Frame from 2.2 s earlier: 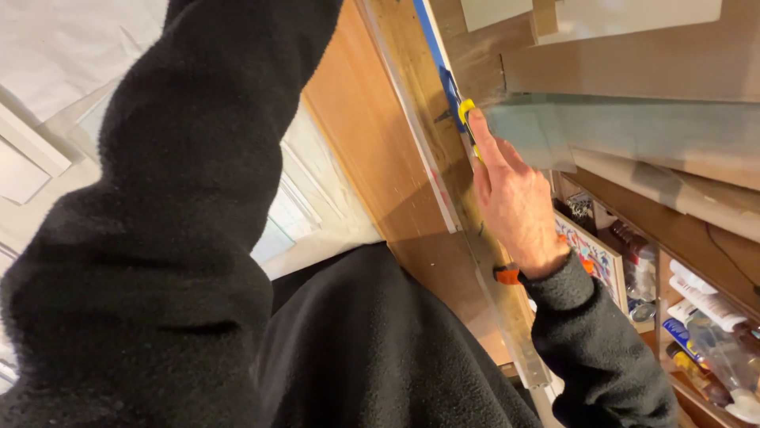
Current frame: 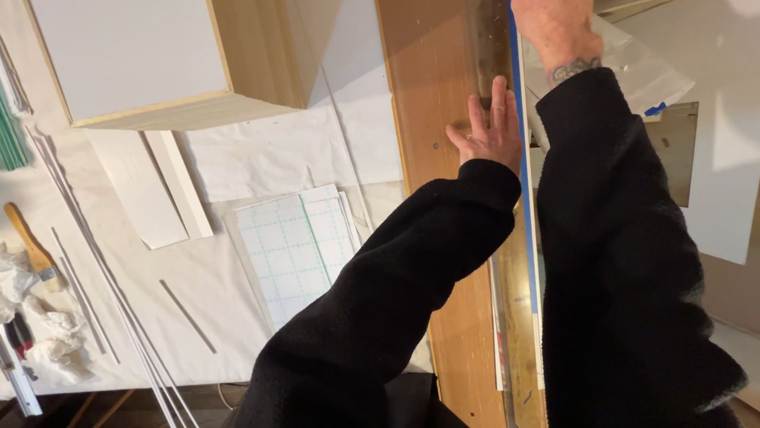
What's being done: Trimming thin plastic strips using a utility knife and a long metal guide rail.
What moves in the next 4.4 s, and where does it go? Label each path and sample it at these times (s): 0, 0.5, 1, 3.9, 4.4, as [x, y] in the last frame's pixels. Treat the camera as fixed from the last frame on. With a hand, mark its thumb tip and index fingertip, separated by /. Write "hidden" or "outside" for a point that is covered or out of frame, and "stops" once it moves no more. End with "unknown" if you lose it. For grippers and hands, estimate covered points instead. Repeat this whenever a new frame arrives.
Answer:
thin white plastic sliver: [533, 238] [533, 238] [533, 238] [530, 276] [558, 241]
left hand: [499, 148]/[503, 94] [498, 145]/[505, 94] [507, 179]/[512, 90] [505, 217]/[532, 126] [540, 262]/[511, 196]

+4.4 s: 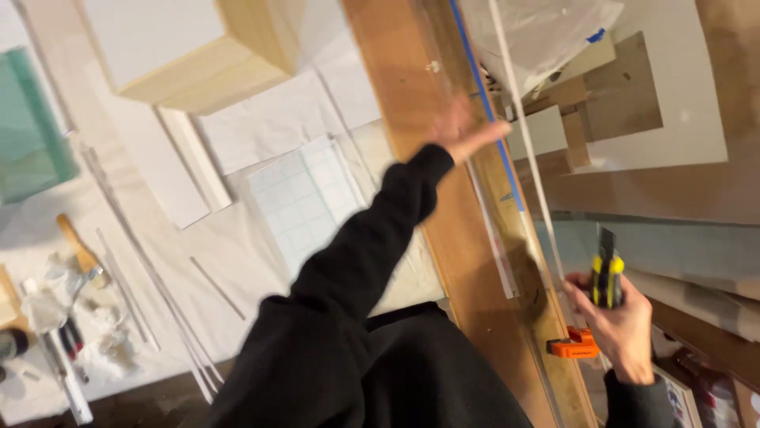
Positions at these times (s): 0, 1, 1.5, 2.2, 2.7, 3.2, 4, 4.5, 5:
yellow and black utility knife: [607, 273] [386, 315] [349, 292] [281, 288] [288, 233] stops
orange spring clamp: [576, 346] [576, 346] [576, 346] [576, 346] [576, 346] [599, 302] [608, 302] [563, 264] [505, 226]
thin white plastic sliver: [522, 125] [168, 252] [178, 262] hidden hidden hidden hidden hidden hidden
left hand: [502, 129]/[471, 91] [202, 316]/[195, 311] [216, 294]/[190, 292] [226, 309]/[202, 304] [355, 205]/[331, 167] [564, 171]/[578, 126] [572, 165]/[576, 124] [539, 127]/[542, 82] [458, 126]/[459, 99]
right hand: [567, 287]/[575, 281] [376, 329]/[380, 304] [342, 305]/[352, 287] [281, 287]/[295, 272] [551, 305]/[547, 303] [693, 298]/[644, 289] [688, 305]/[665, 302] [492, 247]/[541, 197] [435, 226]/[470, 166]

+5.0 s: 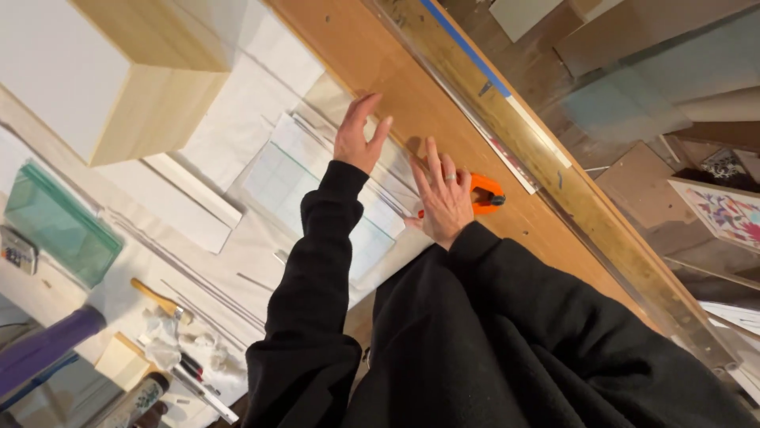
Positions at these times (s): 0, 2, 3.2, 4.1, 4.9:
long metal guide rail with blue tape: [477, 93] [427, 56] [483, 124] [477, 126] [479, 117]
orange spring clamp: [479, 194] [469, 225] stops
left hand: [387, 120]/[375, 93] [390, 2]/outside [389, 47]/[425, 8] [389, 46]/[428, 18] [387, 49]/[420, 10]

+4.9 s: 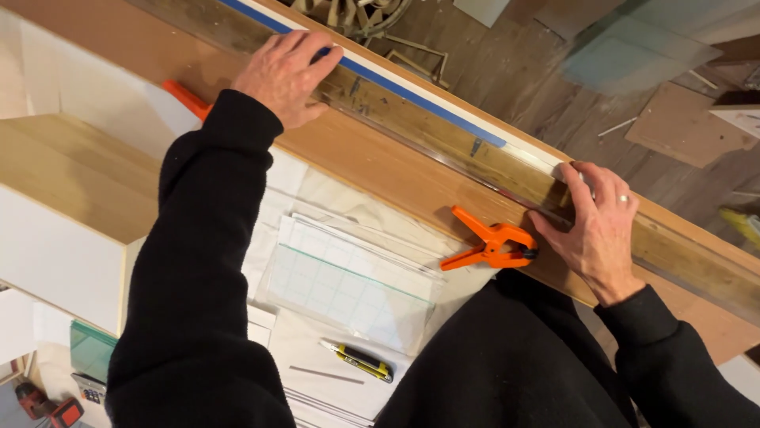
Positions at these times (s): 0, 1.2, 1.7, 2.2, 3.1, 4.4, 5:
left hand: [321, 103]/[334, 49] [322, 77]/[338, 38] [307, 86]/[340, 42] [312, 74]/[340, 36] [320, 79]/[351, 38] [312, 75]/[339, 41] [312, 99]/[334, 39]
right hand: [535, 216]/[564, 168] [536, 215]/[570, 179] [528, 222]/[568, 179] [532, 220]/[568, 184] [546, 224]/[571, 196] [531, 212]/[564, 169] [530, 221]/[567, 178]

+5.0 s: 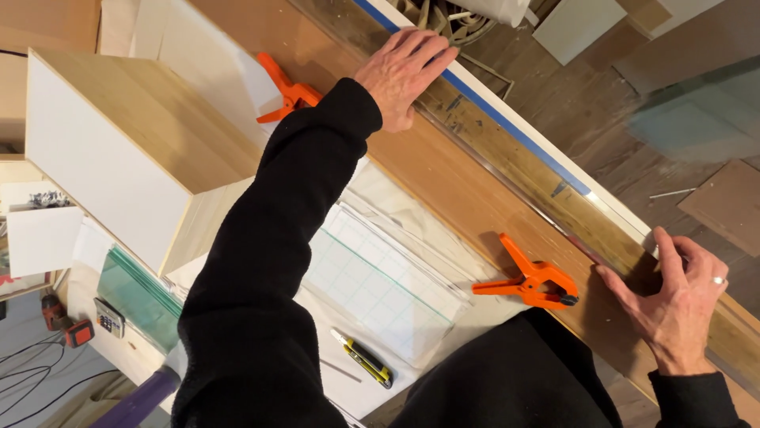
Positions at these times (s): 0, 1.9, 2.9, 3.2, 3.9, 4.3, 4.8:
long metal guide rail with blue tape: [534, 172] [522, 129] [519, 151] stops
narrow white plastic strip with red marks: hidden hidden [356, 171] [461, 118] [478, 87] [503, 83] [491, 72]
wide white plastic strip: [619, 210] [590, 170] [586, 178] stops
right hand: [606, 275]/[661, 241] [582, 237]/[633, 201] [497, 255]/[500, 221] [570, 238]/[572, 219] [591, 192]/[593, 174] [649, 217]/[662, 199] [642, 211]/[647, 204]

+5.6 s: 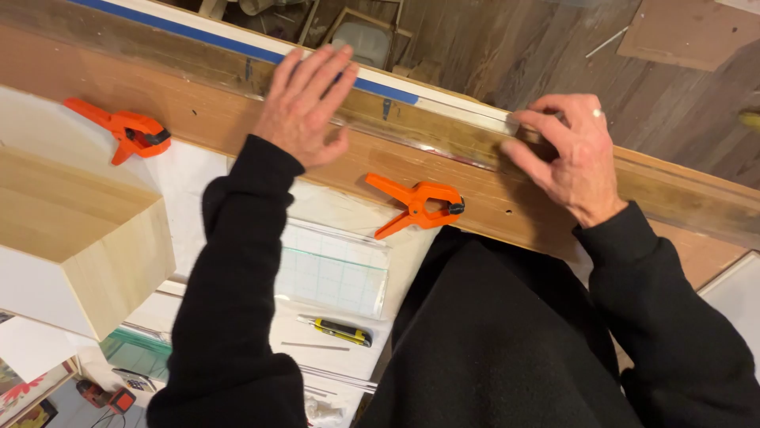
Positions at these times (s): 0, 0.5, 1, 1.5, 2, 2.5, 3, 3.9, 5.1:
long metal guide rail with blue tape: [374, 111] [369, 105] [377, 109] [377, 118] [350, 114] [342, 109] [334, 103] [318, 95] [316, 95]
narrow white plastic strip with red marks: [285, 48] [293, 51] [302, 57] [301, 64] [267, 58] [267, 59] [258, 52] stops
left hand: [340, 125]/[348, 64] [249, 96]/[261, 34] [239, 86]/[259, 38] [239, 85]/[259, 41] [198, 80]/[221, 37] [192, 89]/[205, 36] [184, 86]/[197, 30] [400, 134]/[433, 104] [404, 141]/[435, 105]
right hand: [509, 142]/[521, 118] [501, 174]/[521, 118] [499, 181]/[518, 135] [493, 191]/[510, 146] [478, 184]/[498, 133] [477, 177]/[491, 126] [472, 172]/[488, 119] [470, 168]/[488, 114] [470, 166]/[488, 110]

